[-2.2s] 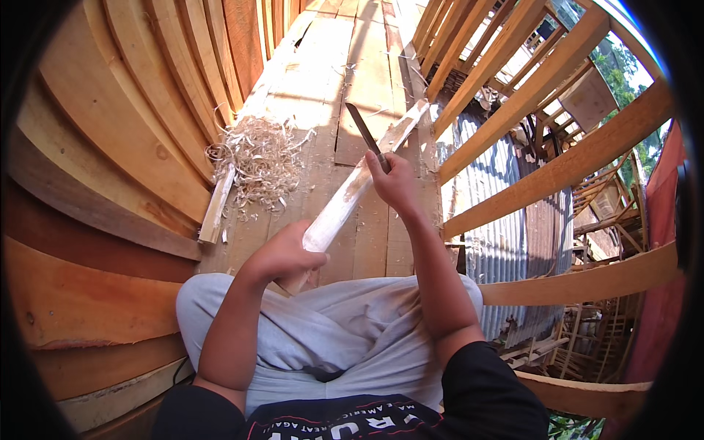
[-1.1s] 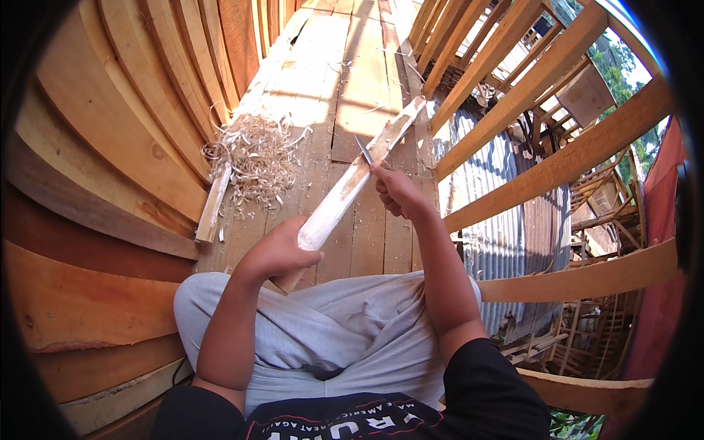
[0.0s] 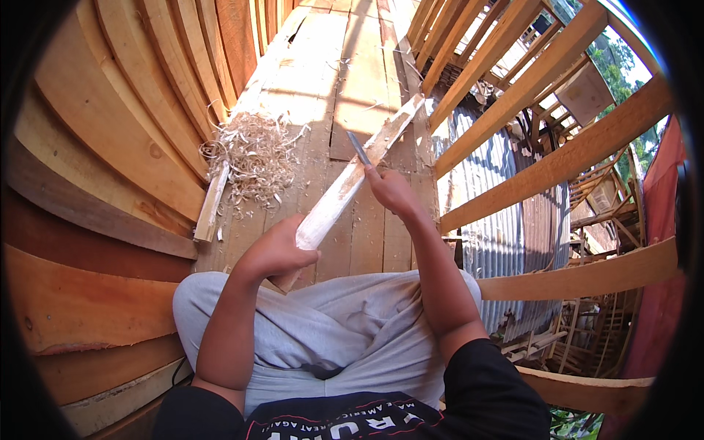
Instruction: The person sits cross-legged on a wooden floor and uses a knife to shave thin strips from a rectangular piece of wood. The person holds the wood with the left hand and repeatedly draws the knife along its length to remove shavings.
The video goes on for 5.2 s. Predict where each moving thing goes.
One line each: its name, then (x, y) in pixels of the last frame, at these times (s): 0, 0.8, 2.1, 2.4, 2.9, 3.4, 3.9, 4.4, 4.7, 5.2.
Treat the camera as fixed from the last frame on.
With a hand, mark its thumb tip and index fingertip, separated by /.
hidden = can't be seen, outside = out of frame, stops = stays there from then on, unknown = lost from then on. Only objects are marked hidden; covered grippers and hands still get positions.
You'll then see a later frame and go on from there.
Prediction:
long pale wooden stick: (348, 184) (348, 198) (352, 178) (353, 183) (357, 186) (352, 179) (355, 181) (351, 176) (350, 173) (345, 172)
knife: (364, 157) (328, 144) (326, 208) (335, 214) (373, 171) (360, 190) (364, 190) (354, 190) (348, 192) (340, 189)
left hand: (317, 256)/(315, 228) (327, 260)/(320, 233) (294, 217)/(311, 235) (300, 225)/(314, 241) (312, 232)/(326, 247) (307, 218)/(322, 241) (311, 229)/(324, 252) (307, 213)/(322, 237) (304, 214)/(323, 236) (301, 218)/(316, 240)
right hand: (368, 168)/(377, 193) (327, 158)/(342, 170) (346, 203)/(354, 220) (357, 200)/(365, 217) (395, 167)/(398, 185) (378, 189)/(384, 215) (378, 188)/(385, 202) (375, 180)/(381, 197) (363, 192)/(373, 206) (360, 185)/(367, 206)

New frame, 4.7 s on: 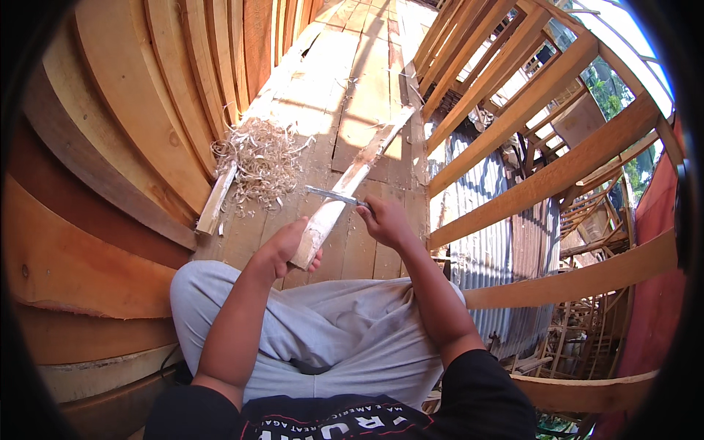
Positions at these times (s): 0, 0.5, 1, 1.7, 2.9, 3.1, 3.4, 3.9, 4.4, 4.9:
knife: (347, 199) (339, 196) (351, 191) (337, 211) (354, 183) (364, 178) (365, 178) (368, 175) (371, 175) (369, 164)
left hand: (305, 216)/(320, 238) (300, 219)/(313, 242) (311, 226)/(323, 247) (307, 224)/(321, 245) (306, 224)/(314, 246) (310, 227)/(317, 252) (313, 228)/(318, 260) (311, 228)/(317, 261) (314, 228)/(319, 256) (309, 227)/(317, 250)
right hand: (360, 200)/(368, 215) (358, 194)/(363, 215) (371, 184)/(375, 204) (358, 201)/(365, 219) (368, 186)/(371, 205) (381, 174)/(380, 195) (379, 179)/(379, 198) (381, 175)/(376, 194) (386, 175)/(381, 194) (371, 183)/(372, 186)

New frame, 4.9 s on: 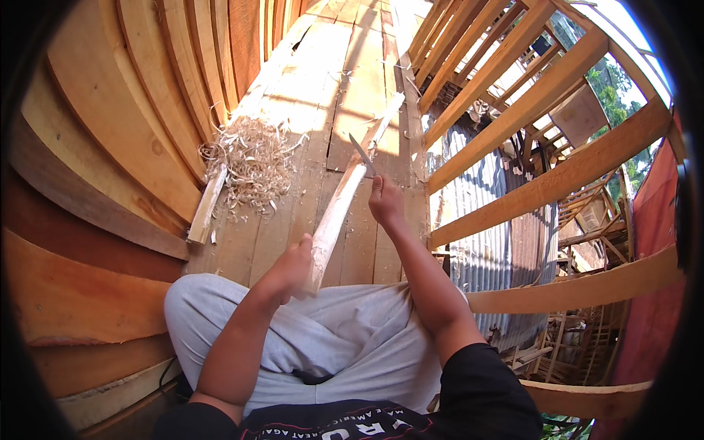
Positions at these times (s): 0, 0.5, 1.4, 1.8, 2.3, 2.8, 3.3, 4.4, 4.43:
long pale wooden stick: (349, 185) (346, 184) (342, 182) (346, 184) (356, 195) (353, 202) (341, 196) (335, 192) (336, 191)
knife: (368, 164) (359, 174) (320, 205) (340, 199) (333, 208) (328, 221) (322, 211) (326, 192) (324, 193)
left hand: (306, 235)/(316, 257) (301, 229)/(318, 253) (330, 254)/(324, 251) (326, 268)/(324, 255) (318, 283)/(322, 267) (290, 299)/(293, 279) (228, 232)/(260, 225) (210, 246)/(238, 273) (210, 245)/(238, 271)
right hand: (371, 184)/(372, 187) (365, 186)/(367, 195) (336, 210)/(345, 219) (361, 189)/(366, 208) (355, 201)/(361, 224) (350, 212)/(359, 237) (341, 205)/(344, 230) (341, 200)/(341, 229) (342, 199)/(341, 228)

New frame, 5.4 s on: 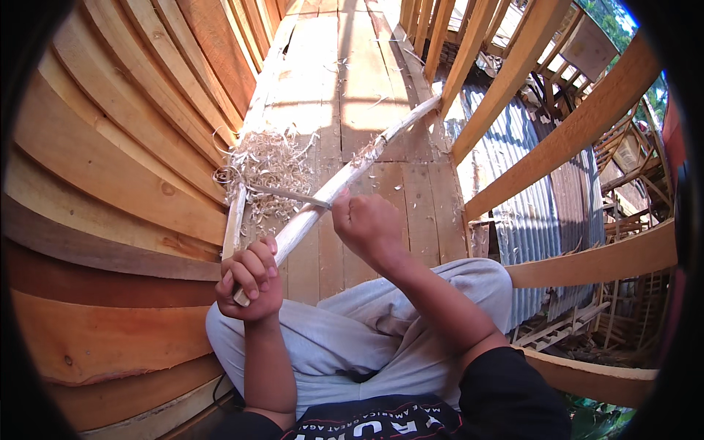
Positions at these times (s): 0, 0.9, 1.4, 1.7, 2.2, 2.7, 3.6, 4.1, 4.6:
knife: (312, 201) (349, 164) (335, 190) (357, 156) (359, 154) (363, 154) (368, 142) (359, 145) (377, 151)
right hand: (346, 189)/(358, 214) (364, 174)/(369, 199) (366, 173)/(370, 194) (374, 166)/(376, 188) (379, 161)/(379, 182) (378, 168)/(378, 186) (389, 153)/(386, 168) (367, 157)/(379, 180) (381, 150)/(397, 180)

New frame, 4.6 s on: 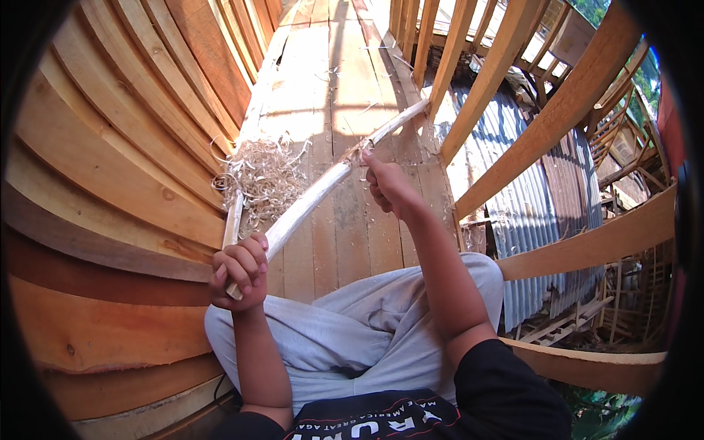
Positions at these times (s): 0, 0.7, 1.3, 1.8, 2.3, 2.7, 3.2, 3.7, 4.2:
long pale wooden stick: (329, 181) (306, 193) (295, 200) (290, 197) (314, 180) (321, 178) (319, 180) stops
knife: (362, 154) (292, 73) (254, 103) (370, 141) (348, 144) (345, 145) (344, 146) (359, 151) (356, 144)
left hand: (222, 271)/(245, 289) (223, 265)/(249, 281) (225, 263)/(254, 277) (221, 262)/(249, 276) (214, 261)/(235, 280) (214, 260)/(234, 281) (217, 261)/(234, 282) (223, 265)/(245, 284) (223, 263)/(245, 283)
right hand: (365, 153)/(382, 181) (298, 79)/(306, 94) (269, 103)/(279, 99) (381, 151)/(382, 159) (352, 161)/(358, 172) (348, 159)/(358, 171) (349, 153)/(367, 179) (364, 149)/(375, 177) (355, 154)/(367, 181)

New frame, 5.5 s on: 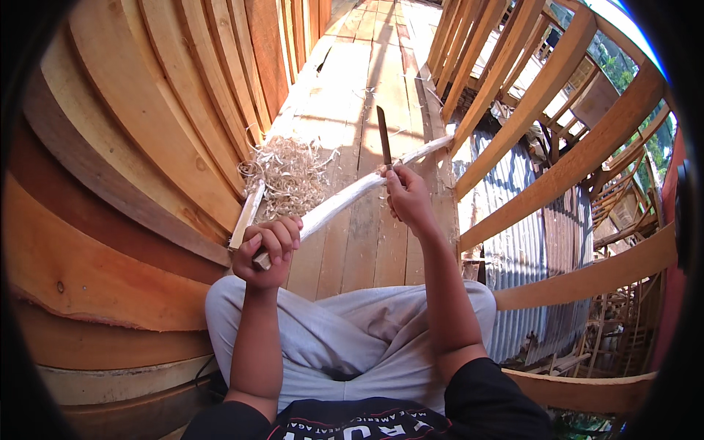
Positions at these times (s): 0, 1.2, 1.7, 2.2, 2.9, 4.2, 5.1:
long pale wooden stick: (357, 189) (369, 194) (370, 191) (368, 189) (373, 188) stops
knife: (387, 153) (376, 179) (381, 177) (345, 198) (385, 176) (401, 168) (427, 178)
left hand: (255, 240)/(273, 261) (271, 256)/(291, 280) (269, 253)/(285, 277) (268, 247)/(283, 272) (271, 251)/(286, 277) (271, 251)/(289, 277) (276, 252)/(294, 278)
right hand: (384, 174)/(384, 178) (397, 187)/(393, 208) (394, 186)/(390, 208) (384, 189)/(379, 213) (398, 186)/(390, 208) (407, 178)/(394, 191) (430, 169)/(421, 189)

